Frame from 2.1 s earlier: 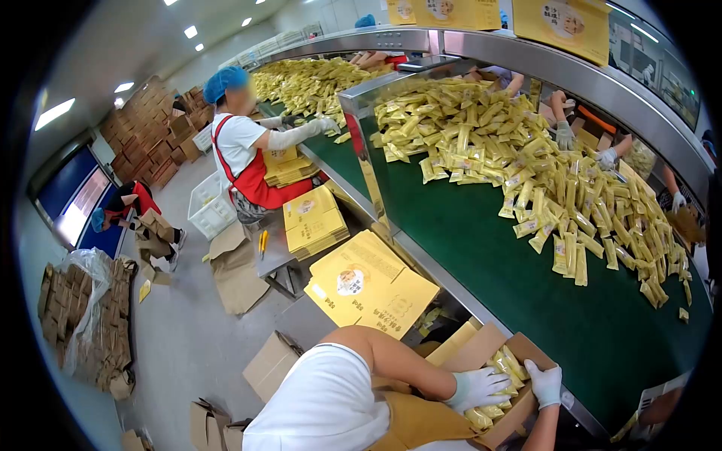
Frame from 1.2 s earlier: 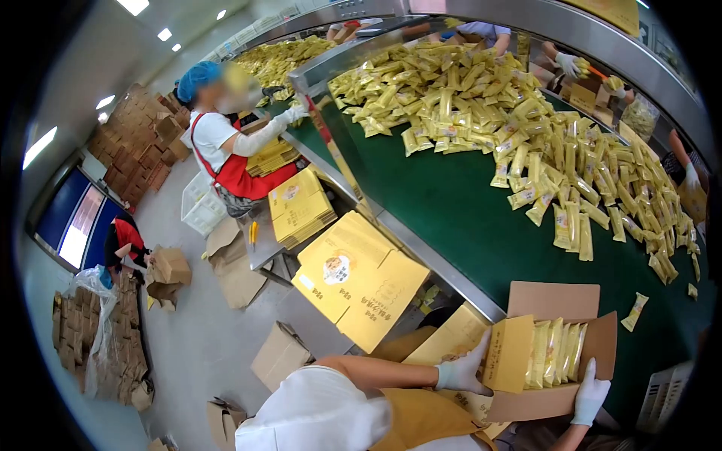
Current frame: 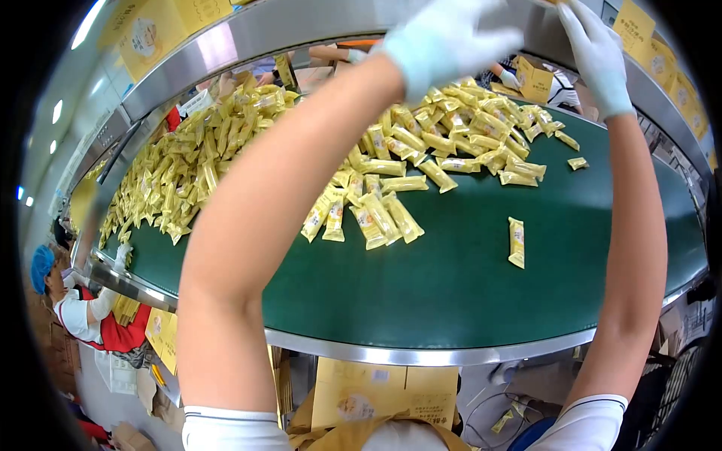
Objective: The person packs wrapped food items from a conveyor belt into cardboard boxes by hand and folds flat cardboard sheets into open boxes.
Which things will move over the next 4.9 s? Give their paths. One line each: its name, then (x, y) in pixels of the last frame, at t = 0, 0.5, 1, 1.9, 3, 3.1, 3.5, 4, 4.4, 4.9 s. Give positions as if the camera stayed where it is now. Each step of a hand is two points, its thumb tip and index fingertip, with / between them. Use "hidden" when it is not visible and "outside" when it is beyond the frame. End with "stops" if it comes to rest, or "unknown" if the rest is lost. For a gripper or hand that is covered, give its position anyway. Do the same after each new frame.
yellow cardboard box: (386, 395) (386, 395) (386, 395) (386, 395) (387, 423) (397, 424) (414, 421) (408, 424) (395, 436) (375, 407)
heap of yellow snack packets: (367, 197) (350, 206) (374, 213) (387, 260) stops
left hand: (509, 50)/(493, 1) (266, 207)/(257, 192) (361, 182)/(351, 167) (367, 388)/(373, 375) (282, 393)/(312, 386) (284, 421)/(335, 423) outside outside outside (366, 422)/(360, 415)
right hand: (566, 23)/outside (522, 214)/(525, 204) (398, 175)/(400, 164) (457, 366)/(458, 355) (495, 416)/(511, 391) (514, 417)/(526, 386) (516, 419)/(523, 390) (476, 417)/(484, 393) (463, 414)/(464, 393) (376, 442)/(404, 414)

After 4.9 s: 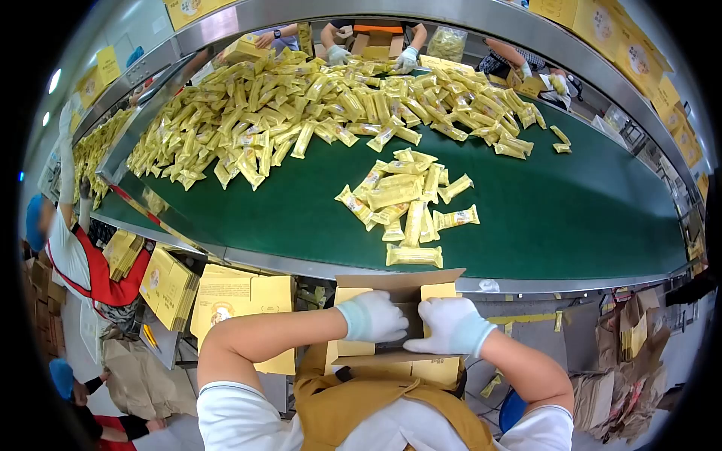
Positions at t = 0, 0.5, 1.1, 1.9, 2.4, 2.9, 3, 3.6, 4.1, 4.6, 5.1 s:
yellow cardboard box: (400, 321) (404, 331) (420, 316) (422, 328) (403, 333) (402, 327) stops
bunch of yellow snack packets: hidden hidden hidden hidden hidden hidden hidden (476, 227) (474, 237) (417, 247) (417, 229)
bunch of yellow snack packets: hidden hidden hidden hidden hidden hidden hidden (360, 201) (357, 217) (353, 210) (333, 203)
left hand: (394, 336)/(387, 330) (412, 319)/(413, 288) (414, 356)/(425, 284) (379, 328)/(376, 335) (362, 325)/(357, 335) (376, 255)/(370, 230) (399, 234)/(393, 200) (375, 225)/(384, 210) (366, 215)/(355, 194) (364, 220)/(348, 203) (324, 215)/(324, 199)
right hand: (411, 347)/(432, 320) (427, 331)/(459, 287) (483, 301)/(473, 295) (455, 324)/(481, 281) (450, 324)/(470, 292) (451, 264)/(461, 242) (433, 253)/(445, 221) (438, 246)/(451, 223) (482, 247)/(475, 232) (423, 264)/(427, 247) (425, 238)/(425, 226)

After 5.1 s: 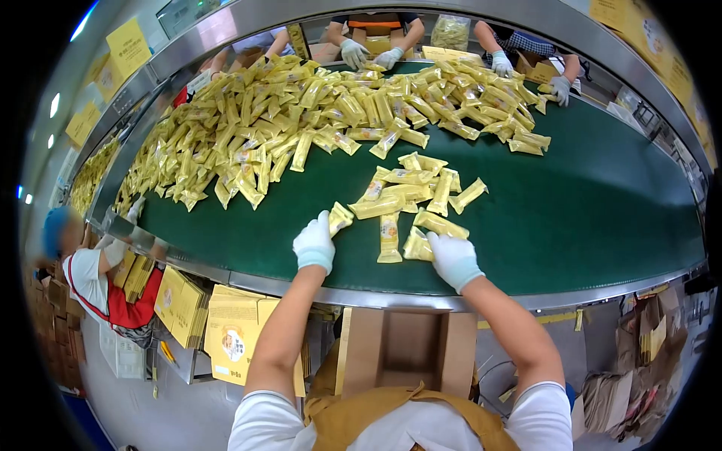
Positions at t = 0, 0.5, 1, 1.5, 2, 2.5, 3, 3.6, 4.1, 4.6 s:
bunch of yellow snack packets: (426, 246) (443, 260) (433, 234) (429, 258) (448, 249) (415, 353) (394, 379) (388, 382) (408, 369) (408, 369)
bunch of yellow snack packets: (334, 222) (340, 246) (380, 219) (363, 234) (354, 248) (374, 308) (425, 344) (418, 336) (413, 332) (413, 332)
left hand: (325, 236)/(324, 219) (350, 270)/(330, 223) (384, 245)/(374, 198) (368, 263)/(354, 221) (365, 273)/(337, 222) (384, 308)/(395, 277) (424, 356)/(426, 314) (421, 360)/(434, 317) (398, 244)/(397, 228) (410, 227)/(412, 191)
right hand: (435, 255)/(435, 243) (443, 291)/(452, 241) (429, 263)/(444, 220) (429, 287)/(434, 247) (439, 277)/(463, 224) (405, 376)/(393, 348) (401, 398)/(388, 364) (401, 378)/(398, 367) (461, 243)/(459, 224) (426, 223)/(431, 193)

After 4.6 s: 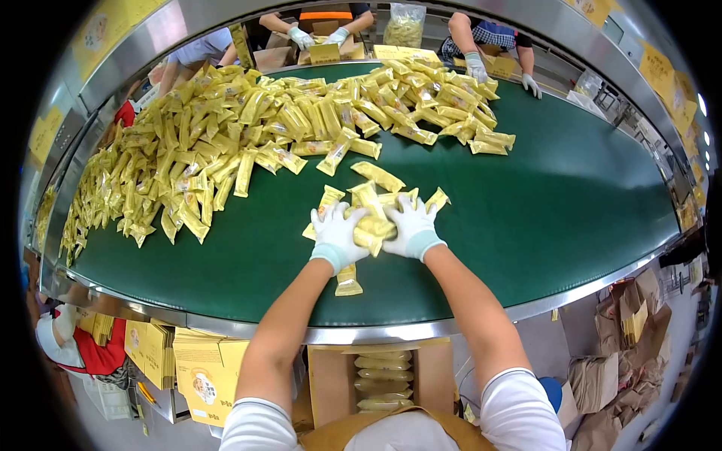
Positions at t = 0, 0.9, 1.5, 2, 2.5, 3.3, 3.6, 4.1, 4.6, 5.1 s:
bunch of yellow snack packets: hidden (449, 268) (400, 236) (389, 276) (414, 284) (416, 277) (427, 294) (425, 288) (475, 330) (373, 408)
bunch of yellow snack packets: hidden (346, 291) (334, 273) (348, 233) (354, 258) (393, 216) (415, 254) (365, 269) (288, 313) (377, 396)
left hand: (367, 252)/(365, 212) (341, 302)/(353, 270) (337, 294)/(326, 272) (339, 249)/(339, 226) (363, 280)/(342, 235) (416, 227)/(395, 221) (423, 282)/(401, 251) (372, 292)/(358, 236) (272, 297)/(296, 286) (385, 433)/(376, 363)
right hand: (384, 246)/(387, 212) (466, 294)/(460, 268) (399, 259)/(409, 242) (408, 275)/(404, 271) (421, 317)/(430, 272) (422, 309)/(427, 271) (432, 319)/(438, 283) (425, 318)/(437, 265) (487, 358)/(460, 315) (391, 419)/(375, 397)

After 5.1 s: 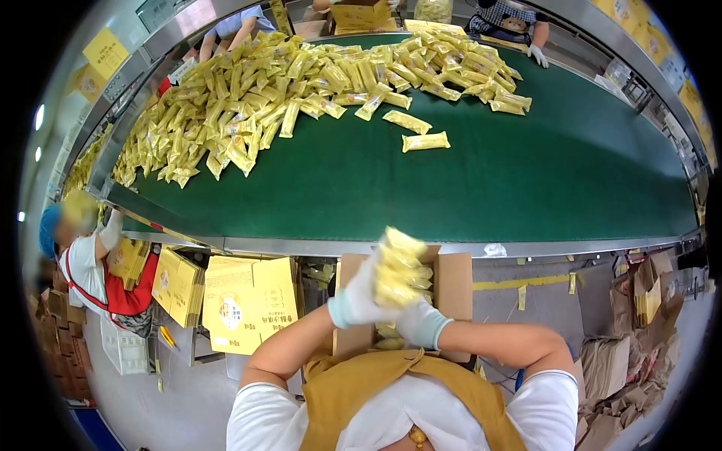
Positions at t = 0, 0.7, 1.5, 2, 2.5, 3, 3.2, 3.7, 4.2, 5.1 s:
bunch of yellow snack packets: (393, 330) (401, 325) stops
bunch of yellow snack packets: (400, 268) (413, 278) (401, 274) stops
bunch of yellow snack packets: hidden hidden (252, 134) (384, 166) (418, 187) (425, 195) (424, 199) (385, 179) (437, 209) (426, 204)
left hand: (404, 313)/(401, 245) (394, 310)/(409, 276) (270, 142)/(249, 134) (392, 187)/(392, 162) (349, 211)/(342, 196) (344, 218)/(339, 210) stops
right hand: (409, 334)/(396, 312) (407, 333)/(414, 324) (470, 238)/(473, 214) (457, 237)/(467, 214) (420, 214)/(418, 193) (441, 214)/(437, 195) (439, 220)/(435, 201) (399, 176)/(396, 172) (443, 224)/(445, 195) (433, 229)/(434, 193)

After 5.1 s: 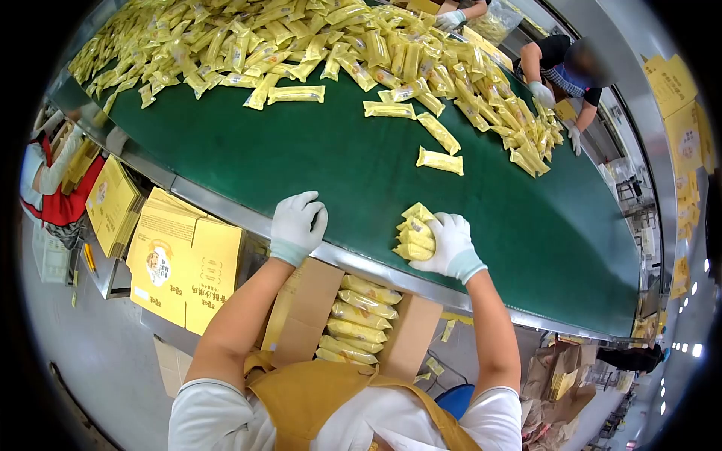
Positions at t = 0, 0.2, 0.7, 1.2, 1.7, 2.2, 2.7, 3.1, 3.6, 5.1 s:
yellow cardboard box: (358, 321) (358, 321) (358, 321) (358, 321) (355, 324) (361, 340) (411, 273) hidden (592, 0) hidden
bunch of yellow snack packets: (419, 233) (431, 239) (430, 293) (337, 350) (349, 359) hidden hidden hidden hidden hidden
heap of yellow snack packets: hidden hidden hidden hidden hidden hidden (431, 91) (431, 91) (431, 91) (393, 123)
left hand: (321, 212)/(320, 206) (320, 211)/(319, 206) (321, 211)/(318, 209) (321, 210)/(319, 207) (321, 211)/(319, 209) (316, 266)/(317, 247) (378, 355)/(357, 276) unknown
right hand: (415, 263)/(431, 224) (420, 264)/(440, 232) (417, 315)/(454, 251) (345, 354)/(339, 319) (406, 302)/(431, 285) (420, 332)/(422, 321) (479, 283)/(476, 289) unknown

